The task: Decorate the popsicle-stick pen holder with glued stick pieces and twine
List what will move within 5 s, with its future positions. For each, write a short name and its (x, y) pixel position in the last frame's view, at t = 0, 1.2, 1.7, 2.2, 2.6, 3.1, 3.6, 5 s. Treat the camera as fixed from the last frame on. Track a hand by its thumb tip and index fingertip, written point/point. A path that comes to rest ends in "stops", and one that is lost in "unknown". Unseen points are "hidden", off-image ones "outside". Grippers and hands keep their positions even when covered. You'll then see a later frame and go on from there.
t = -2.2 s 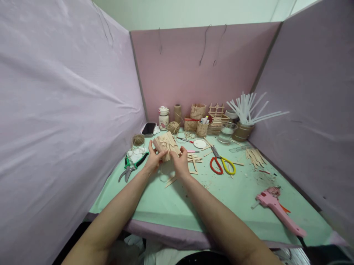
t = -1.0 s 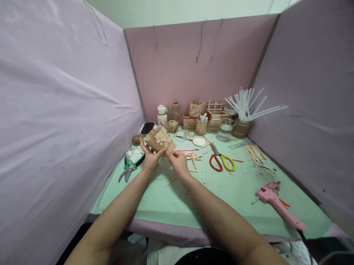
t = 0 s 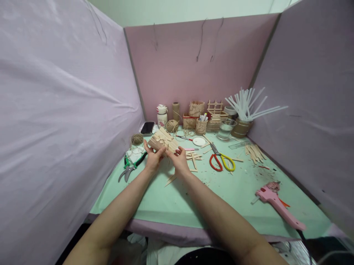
left hand: (165, 146)/(144, 139) (168, 148)/(148, 140) (165, 149)/(142, 137) (167, 150)/(142, 135) (168, 150)/(143, 135) (169, 151)/(145, 135) (168, 151)/(145, 135) (162, 147)/(151, 137)
right hand: (166, 150)/(177, 147) (166, 151)/(174, 146) (168, 148)/(178, 144) (170, 147)/(178, 147) stops

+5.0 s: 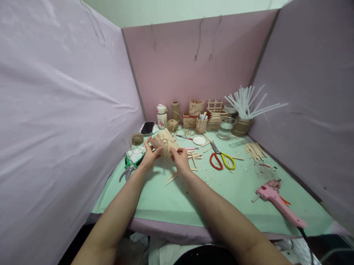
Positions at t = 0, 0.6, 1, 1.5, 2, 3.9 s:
popsicle-stick pen holder: (164, 143) (165, 145) (164, 144) (166, 143) (167, 143) (172, 139)
left hand: (161, 147)/(151, 137) (164, 153)/(154, 139) (161, 148)/(153, 138) (163, 146)/(156, 140) (162, 147)/(155, 141) (174, 156)/(166, 145)
right hand: (171, 147)/(177, 149) (170, 150)/(178, 147) (167, 149)/(175, 141) stops

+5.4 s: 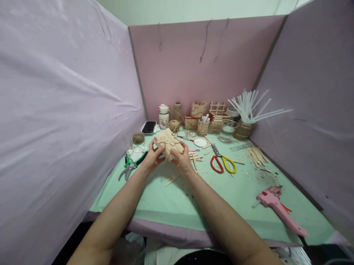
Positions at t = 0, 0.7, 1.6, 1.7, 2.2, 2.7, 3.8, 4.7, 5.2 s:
popsicle-stick pen holder: (168, 144) (158, 139) (155, 141) (156, 141) (158, 142) (158, 142) (164, 146) stops
length of jute twine: hidden (170, 165) (171, 159) (171, 158) (160, 162) (153, 181) (166, 184) stops
left hand: (165, 146)/(158, 138) (158, 143)/(145, 139) (156, 142)/(144, 141) (156, 142)/(145, 141) (157, 143)/(145, 142) (161, 147)/(146, 136) (151, 148)/(142, 134) (222, 225)/(214, 182) (200, 226)/(220, 206)
right hand: (172, 148)/(179, 141) (171, 152)/(176, 147) (174, 160)/(171, 162) (174, 158)/(171, 160) (159, 171)/(156, 164) (143, 236)/(140, 229) (157, 238)/(159, 241) (213, 198)/(190, 178) (214, 178)/(211, 161)

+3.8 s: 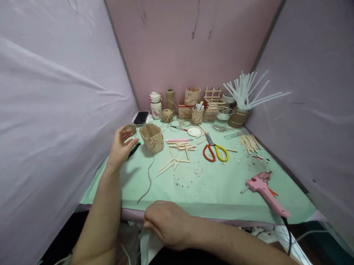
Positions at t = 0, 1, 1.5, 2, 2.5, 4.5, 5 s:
red and yellow scissors: (213, 149) (213, 149) (213, 149) (213, 149) (213, 148) (237, 169) (247, 171)
left hand: (138, 139)/(127, 125) (204, 215)/(198, 174) (174, 221)/(200, 199) (187, 175)/(189, 188) (203, 168)/(203, 169) unknown
right hand: (143, 227)/(146, 229) (194, 191)/(175, 170) (201, 169)/(199, 151) (230, 162)/(228, 163) (223, 153)/(226, 152) (226, 171)/(241, 168) (239, 174)/(243, 174)

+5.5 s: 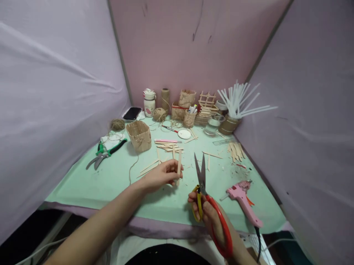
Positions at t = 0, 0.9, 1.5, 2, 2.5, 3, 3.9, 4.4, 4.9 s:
red and yellow scissors: (203, 194) (205, 217) (209, 222) (210, 222) (212, 219) (211, 218) (209, 217) (215, 220) (229, 196)
wooden popsicle stick: (179, 166) (191, 208) (196, 215) (196, 217) (198, 215) (199, 213) (197, 212) (191, 206) (200, 206)
left hand: (185, 175)/(184, 171) (194, 193)/(190, 200) (200, 198)/(195, 204) (201, 199)/(196, 206) (202, 199)/(199, 204) (202, 199)/(200, 204) (202, 199)/(197, 203) (196, 197)/(189, 199) (199, 214)/(192, 210)
right hand: (203, 198)/(192, 197) (195, 231)/(205, 227) (201, 227)/(205, 236) (201, 225)/(205, 237) (200, 218)/(211, 243) unknown

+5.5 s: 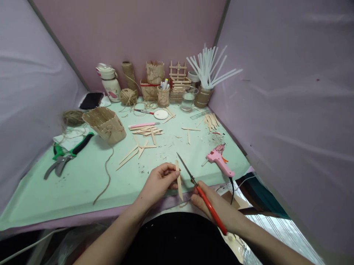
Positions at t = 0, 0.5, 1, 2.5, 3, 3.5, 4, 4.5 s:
red and yellow scissors: (197, 187) (194, 191) (195, 193) (196, 192) (197, 191) (197, 188) (214, 148) (184, 128)
wooden popsicle stick: (179, 181) (181, 186) (182, 188) (183, 189) (186, 188) (186, 185) (165, 172) (148, 162)
left hand: (182, 171)/(180, 173) (184, 174)/(181, 178) (185, 174)/(182, 178) (188, 173)/(185, 178) (191, 171)/(187, 175) (191, 169)/(186, 173) (155, 153)/(155, 155) (180, 153)/(181, 157)
right hand: (188, 196)/(198, 197) (185, 201)/(195, 200) (186, 203)/(196, 202) (186, 196)/(193, 203) (187, 190)/(197, 201) (185, 188)/(195, 200) (205, 155)/(213, 158) (188, 132)/(189, 129)

